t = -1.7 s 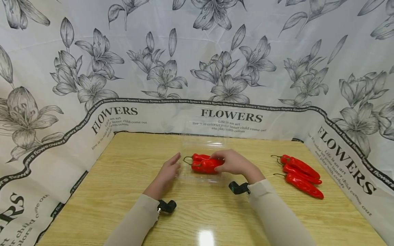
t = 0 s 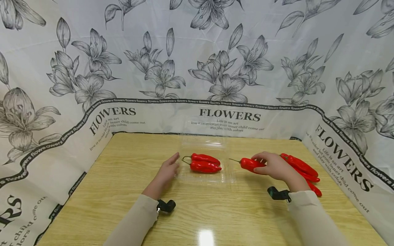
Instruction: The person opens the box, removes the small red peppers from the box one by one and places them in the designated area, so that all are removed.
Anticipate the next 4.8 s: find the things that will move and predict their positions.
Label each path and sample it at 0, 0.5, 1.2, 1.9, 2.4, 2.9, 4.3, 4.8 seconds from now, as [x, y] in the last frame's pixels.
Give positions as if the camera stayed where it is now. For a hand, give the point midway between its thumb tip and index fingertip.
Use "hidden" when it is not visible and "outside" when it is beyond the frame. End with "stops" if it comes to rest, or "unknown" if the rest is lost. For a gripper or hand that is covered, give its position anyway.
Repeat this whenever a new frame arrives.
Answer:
red chili pepper: [255, 166] [270, 167] [289, 167] [301, 171] [304, 172] [305, 173] hidden [306, 175]
right hand: [258, 164] [271, 164] [291, 165] [304, 169] [307, 170] [308, 171] [286, 163] [271, 158]

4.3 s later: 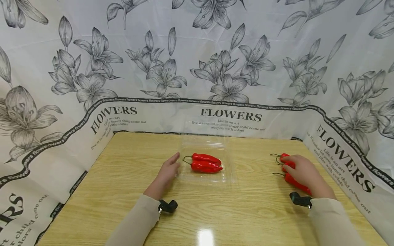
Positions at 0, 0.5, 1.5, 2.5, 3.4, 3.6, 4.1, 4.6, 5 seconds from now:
right hand: [287, 163] [273, 158] [243, 156] [220, 163] [211, 167] [210, 167] [206, 168] [205, 169] [208, 165]

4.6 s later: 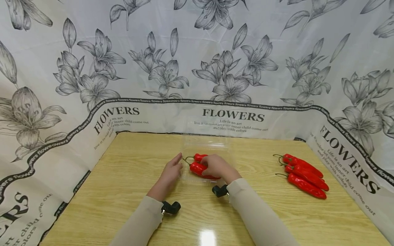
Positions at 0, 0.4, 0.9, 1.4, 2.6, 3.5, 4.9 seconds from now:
red chili pepper: [204, 170] [205, 166] [210, 160] [223, 153] [277, 150] [302, 158] [313, 165]
right hand: [207, 169] [210, 165] [214, 158] [228, 151] [282, 147] [307, 155] [320, 163]

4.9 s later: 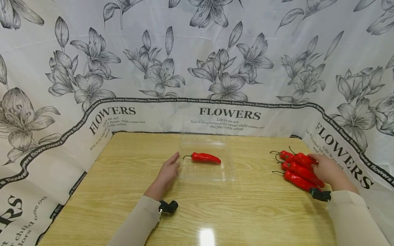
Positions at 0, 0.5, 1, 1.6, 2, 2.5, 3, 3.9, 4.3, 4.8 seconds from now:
right hand: [315, 160] [315, 162] [313, 164] [312, 163] [302, 156] [280, 151] [258, 149] [226, 150] [217, 152] [211, 155]

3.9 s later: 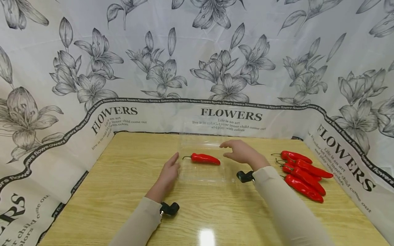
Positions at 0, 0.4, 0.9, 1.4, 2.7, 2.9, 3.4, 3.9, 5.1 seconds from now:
red chili pepper: [205, 159] [205, 159] [205, 159] [204, 159] [206, 158] [206, 156] [210, 153] [219, 153] [258, 165]
right hand: [227, 151] [219, 152] [212, 155] [208, 159] [210, 158] [211, 156] [216, 153] [226, 153] [264, 164]

